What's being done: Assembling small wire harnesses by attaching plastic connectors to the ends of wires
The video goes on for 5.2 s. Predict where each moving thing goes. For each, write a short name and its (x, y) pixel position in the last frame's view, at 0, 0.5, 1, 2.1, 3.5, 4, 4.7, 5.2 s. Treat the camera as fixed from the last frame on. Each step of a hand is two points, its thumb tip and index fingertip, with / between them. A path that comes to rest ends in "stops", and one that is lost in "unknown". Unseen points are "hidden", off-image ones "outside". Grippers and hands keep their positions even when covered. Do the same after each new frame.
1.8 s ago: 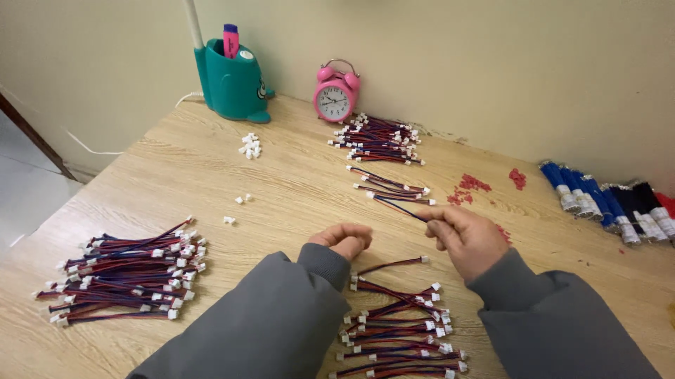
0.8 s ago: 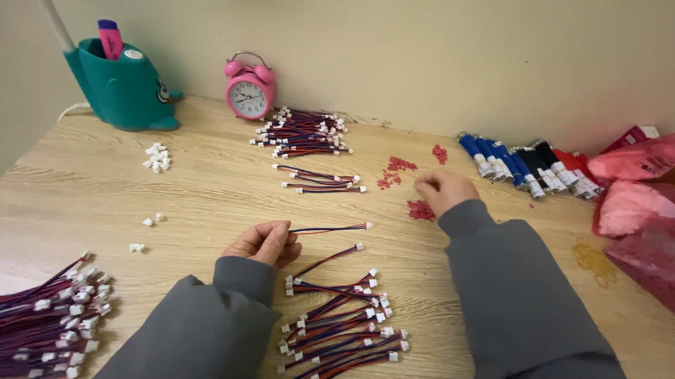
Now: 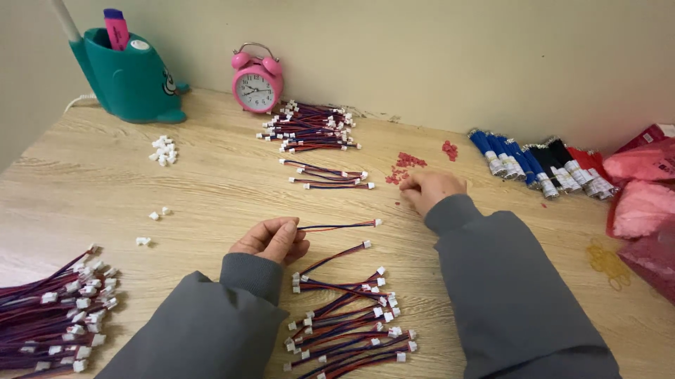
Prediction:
red and blue wire with white connectors: (336, 225) (338, 222) (310, 222) (304, 228) (328, 258) stops
red and blue wire with white connectors: (340, 186) (340, 186) (340, 186) (340, 186) (328, 191) (312, 225) (327, 216) (327, 218)
left hand: (291, 227)/(294, 224) (293, 224)/(294, 220) (293, 222)/(294, 220) (293, 223)/(288, 215) (298, 243)/(302, 220) (294, 220)/(295, 220) (290, 229)/(292, 220) (289, 227)/(294, 220)
right hand: (406, 189)/(403, 191) (404, 173)/(403, 170) (309, 225)/(303, 211) (299, 234)/(301, 226) (334, 191)/(340, 186) (316, 228)/(332, 221) (417, 193)/(399, 186) (403, 194)/(402, 192)

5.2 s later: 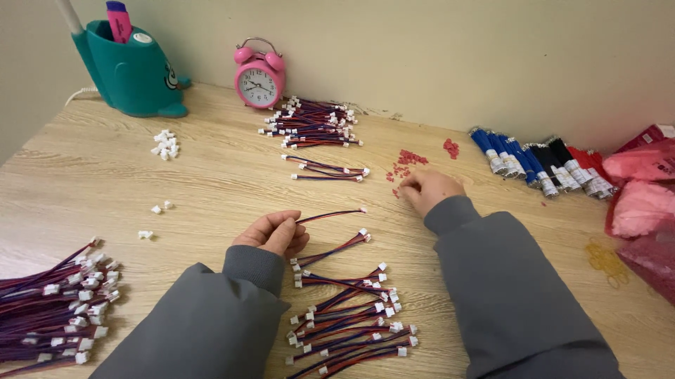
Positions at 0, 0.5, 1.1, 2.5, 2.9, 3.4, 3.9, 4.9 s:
red and blue wire with white connectors: (329, 214) (329, 216) (330, 218) (307, 221) (307, 225) (307, 227) stops
left hand: (291, 222)/(296, 215) (292, 222)/(298, 216) (290, 219)/(297, 215) (299, 222)/(294, 208) (301, 226)/(295, 211) (300, 226)/(293, 210) (303, 226)/(297, 209) (306, 231)/(302, 211)
right hand: (404, 191)/(403, 189) (402, 189)/(407, 193) (377, 188)/(382, 190) (308, 223)/(302, 216) (300, 225)/(296, 221) (302, 229)/(299, 226) (313, 227)/(308, 224) (310, 235)/(306, 229)

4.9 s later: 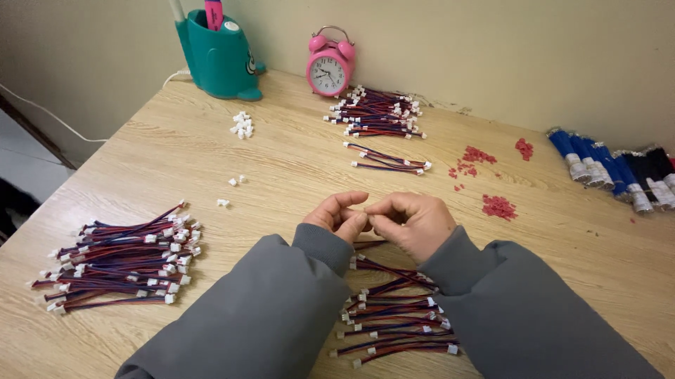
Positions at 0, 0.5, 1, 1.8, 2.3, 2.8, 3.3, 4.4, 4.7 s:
red and blue wire with white connectors: (368, 216) (382, 254) stops
red and blue wire with white connectors: (386, 168) (377, 168) (369, 195) (390, 213) (399, 212) (390, 229) (392, 208) (360, 205) (359, 204)
red and blue wire with white connectors: (392, 163) (379, 160) (370, 196) (389, 204) (393, 208) (391, 207) (394, 198) (361, 208) (360, 208)
left hand: (364, 216)/(362, 196) (357, 209)/(363, 203) (351, 202)/(343, 186) (353, 201)/(353, 203) (349, 201)/(354, 202) (354, 201)/(356, 206) (356, 200)/(354, 203) (352, 198)/(345, 192) (351, 197)/(344, 193)
right hand: (370, 220)/(367, 213) (385, 173)/(390, 163) (380, 194)/(388, 192) (469, 189)/(465, 187) (472, 189)/(465, 185) (458, 203)/(461, 203) (444, 185)/(450, 175) (363, 206)/(359, 190) (363, 204)/(357, 191)

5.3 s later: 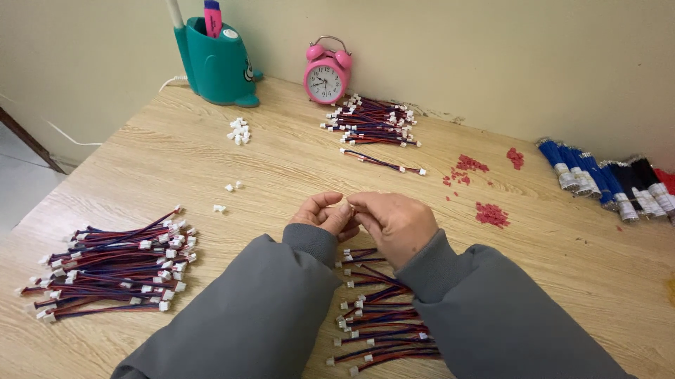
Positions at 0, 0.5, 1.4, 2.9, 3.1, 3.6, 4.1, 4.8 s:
red and blue wire with white connectors: (353, 212) (355, 211) (356, 211) (373, 268) stops
red and blue wire with white connectors: (354, 217) (356, 215) (357, 218) (377, 220) (376, 218) (376, 218) (379, 217) (348, 206)
right hand: (359, 210)/(347, 200) (359, 210)/(355, 199) (366, 215)/(360, 207) (400, 199)/(405, 199) (475, 191)/(469, 189) (445, 198)/(449, 198) (434, 180)/(437, 176) (352, 207)/(351, 199)

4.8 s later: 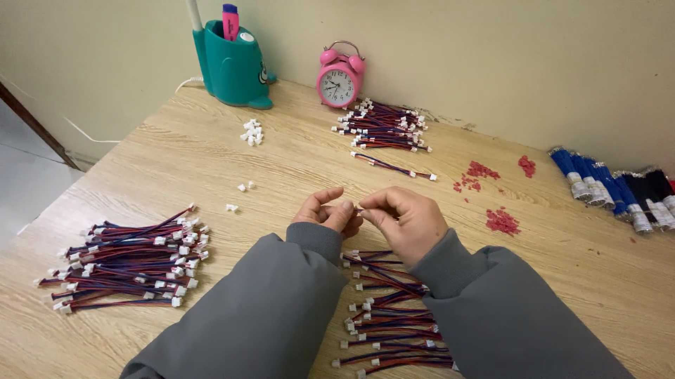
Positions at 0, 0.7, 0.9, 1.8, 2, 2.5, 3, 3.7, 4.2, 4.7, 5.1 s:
red and blue wire with white connectors: (359, 210) (360, 192) (355, 180) (352, 168) (362, 172) (376, 183) (377, 186) (378, 193) (370, 199) (371, 202) (368, 209)
left hand: (349, 203)/(342, 193) (314, 187)/(317, 189) (311, 184)/(314, 188) (316, 187)/(317, 189) (325, 188)/(325, 191) (337, 193)/(338, 194) (338, 195)/(340, 195) (345, 198)/(345, 198) (348, 201)/(349, 198) (348, 203)/(350, 201) (351, 206)/(353, 202)
right hand: (364, 210)/(363, 202) (367, 227)/(359, 222) (374, 204)/(375, 199) (372, 208)/(377, 203) (370, 221)/(369, 203) (390, 215)/(380, 206) (392, 210)/(390, 200) (388, 213)/(391, 202) (390, 208)/(391, 199) (379, 217)/(386, 203) (374, 221)/(378, 206)

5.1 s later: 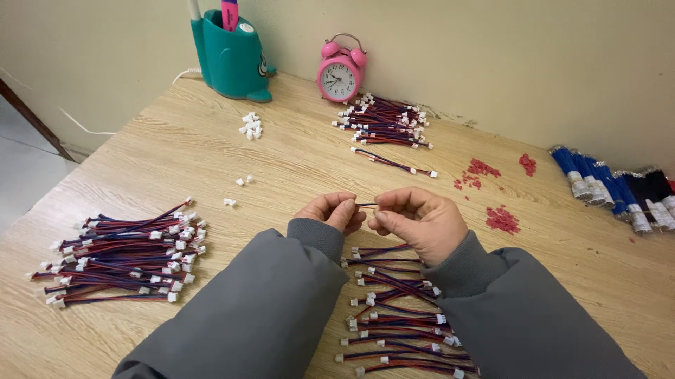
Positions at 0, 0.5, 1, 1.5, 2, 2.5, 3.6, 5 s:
left hand: (350, 201)/(352, 198) (359, 205)/(355, 193) (365, 212)/(360, 197) (364, 211)/(360, 195) (365, 212)/(362, 196) (364, 211)/(360, 198) (360, 206)/(356, 196) (340, 196)/(341, 188)
right hand: (374, 217)/(378, 202) (374, 211)/(370, 200) (372, 214)/(371, 208) (371, 215)/(368, 212) (371, 216)/(370, 214) (371, 213)/(368, 211) (377, 216)/(375, 205) (385, 210)/(383, 205)

